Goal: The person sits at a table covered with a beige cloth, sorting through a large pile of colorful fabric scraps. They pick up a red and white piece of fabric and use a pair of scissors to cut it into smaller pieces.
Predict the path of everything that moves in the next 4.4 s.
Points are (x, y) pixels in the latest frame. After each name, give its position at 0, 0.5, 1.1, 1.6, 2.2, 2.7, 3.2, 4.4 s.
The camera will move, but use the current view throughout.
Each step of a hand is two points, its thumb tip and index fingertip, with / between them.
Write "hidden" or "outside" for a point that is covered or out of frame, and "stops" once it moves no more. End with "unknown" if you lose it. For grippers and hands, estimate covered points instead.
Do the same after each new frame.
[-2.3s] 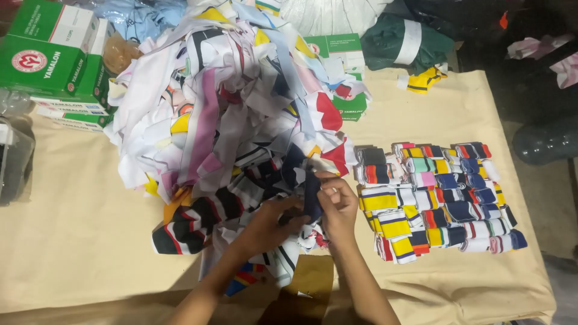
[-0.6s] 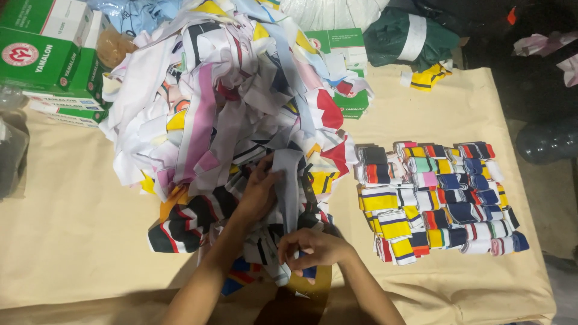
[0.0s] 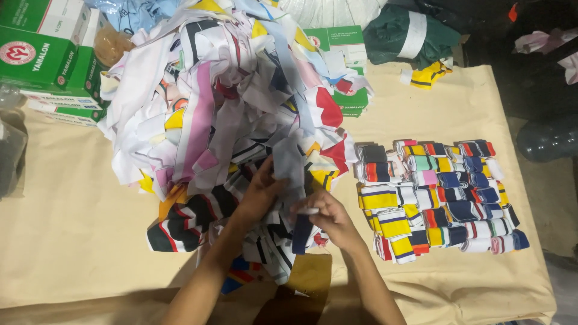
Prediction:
navy fabric strip with white edge: (294, 194) (304, 209) (303, 204) (302, 204) (304, 205) (309, 202) (311, 208) (307, 202)
left hand: (289, 184)/(284, 152) (306, 210)/(313, 182) (301, 194)/(307, 172) (297, 195)/(305, 169) (298, 194)/(301, 161) (294, 188)/(297, 161) (286, 180)/(292, 156) (297, 180)/(300, 164)
right hand: (310, 216)/(306, 208) (315, 195)/(321, 187) (309, 196)/(320, 181) (308, 194)/(313, 199) (308, 194)/(311, 195) (324, 189)/(329, 205) (345, 202)/(337, 212) (314, 189)/(314, 188)

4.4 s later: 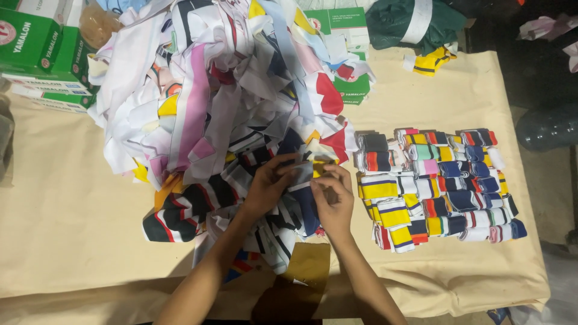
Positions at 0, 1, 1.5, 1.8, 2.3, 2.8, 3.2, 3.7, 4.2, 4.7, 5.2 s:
navy fabric strip with white edge: (305, 194) (312, 202) (311, 201) (310, 201) (309, 200) (309, 199) (307, 198) (293, 184) (287, 177) (288, 164) (286, 160)
left hand: (296, 172)/(299, 155) (302, 183)/(309, 156) (306, 180)/(312, 163) (306, 176)/(312, 165) (303, 169)/(314, 163) (299, 170)/(310, 163) (300, 172)/(305, 162) (273, 154)/(276, 146) (250, 143)/(250, 136) (243, 140)/(242, 132) (241, 141)/(240, 132)
right hand: (313, 181)/(313, 180) (328, 176)/(326, 176) (328, 175)/(324, 176) (325, 175)/(322, 176) (319, 176)/(319, 177) (320, 177)/(327, 170) (320, 177)/(324, 173) (298, 191)/(304, 192) (313, 182)/(315, 180) (316, 180)/(326, 189) (319, 174)/(325, 172)

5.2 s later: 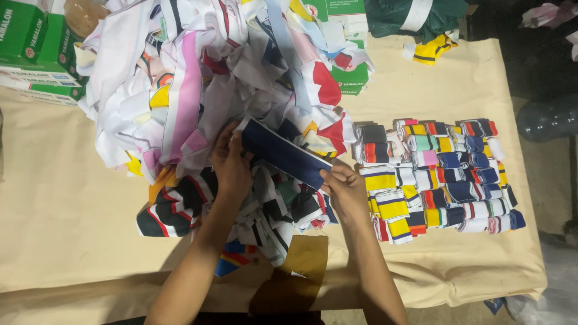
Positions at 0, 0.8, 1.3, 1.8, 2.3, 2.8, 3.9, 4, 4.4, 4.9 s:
navy fabric strip with white edge: (284, 153) (296, 168) (304, 165) (306, 163) (313, 179) (309, 175) (309, 180) (306, 178) (303, 174) (308, 177)
left hand: (237, 134)/(236, 125) (282, 155)/(283, 144) (308, 182)/(314, 175) (311, 187)/(317, 174) (298, 165)/(300, 150) (293, 165)/(292, 147) (305, 186)/(308, 163) (308, 190)/(308, 164) (293, 172)/(297, 155) (300, 178)/(299, 167)
right hand: (316, 168)/(323, 165) (316, 172)/(314, 178) (321, 170)/(314, 174) (320, 169)/(316, 174) (332, 169)/(327, 175) (336, 163)/(330, 172) (315, 178)/(308, 179) (316, 180)/(307, 176) (313, 173)/(318, 159) (312, 174)/(313, 172)

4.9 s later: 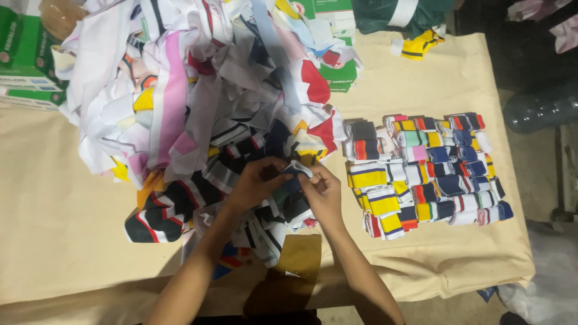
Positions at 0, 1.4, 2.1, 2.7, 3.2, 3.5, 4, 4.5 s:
navy fabric strip with white edge: (296, 176) (395, 163) (398, 164) (391, 164) (393, 163) (393, 163) (389, 194) (387, 193)
left hand: (289, 178)/(288, 167) (376, 178)/(386, 167) (386, 187)/(391, 174) (368, 208)/(372, 194) (361, 189)/(366, 180) (367, 193)/(376, 178) (361, 183)/(358, 167) (371, 198)/(361, 193)
right hand: (300, 173)/(301, 171) (399, 177)/(399, 176) (400, 175)/(402, 181) (392, 187)/(393, 185) (401, 168)/(407, 174) (396, 172)/(401, 174) (399, 192)/(399, 192) (394, 193)/(395, 192)

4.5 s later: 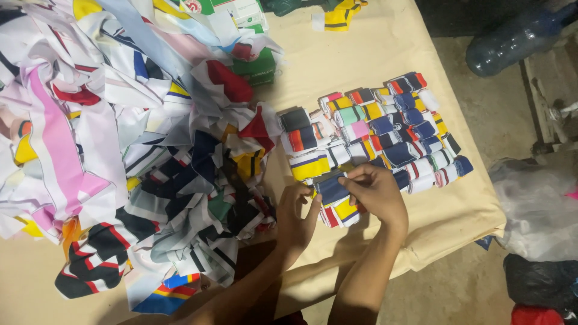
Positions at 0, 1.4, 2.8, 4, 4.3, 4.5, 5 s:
folded white fabric with black stripes: (339, 155) (336, 153) (345, 154) (353, 162) (357, 180) (369, 181) (342, 177)
left hand: (321, 196)/(310, 193) (306, 167)/(301, 167) (327, 185)/(325, 164) (325, 173)/(319, 161) (341, 211)/(343, 193) (336, 209)/(340, 196) (325, 193)/(320, 172)
right hand: (344, 185)/(347, 183) (320, 165)/(326, 167) (339, 152)/(350, 148) (351, 162)/(353, 153) (359, 176)/(363, 171) (374, 176)/(379, 172) (346, 170)/(350, 167)

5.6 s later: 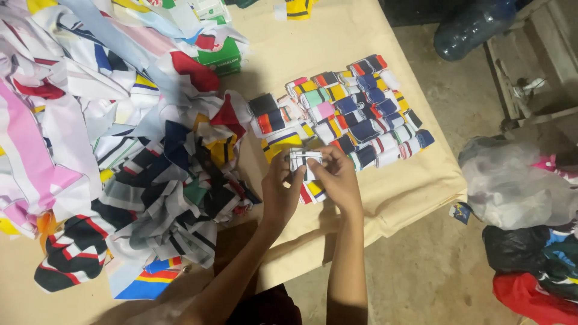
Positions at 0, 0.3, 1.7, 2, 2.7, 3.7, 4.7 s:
folded white fabric with black stripes: (304, 165) (316, 173) (311, 182) (304, 176) (288, 173) (196, 190) (196, 190)
dark navy fabric scrap: (176, 142) (176, 142) (176, 142) (176, 142) (176, 142) (176, 142) (159, 140)
left hand: (306, 167)/(291, 150) (302, 173)/(290, 161) (305, 189)/(306, 177) (306, 191)/(305, 176) (297, 206)/(290, 181) (152, 164)/(152, 158) (152, 190)/(145, 162)
right hand: (308, 161)/(312, 155) (312, 167)/(316, 161) (313, 174)/(313, 170) (308, 167)/(306, 161) (297, 172)/(299, 172) (189, 171)/(194, 167) (183, 143)/(177, 152)

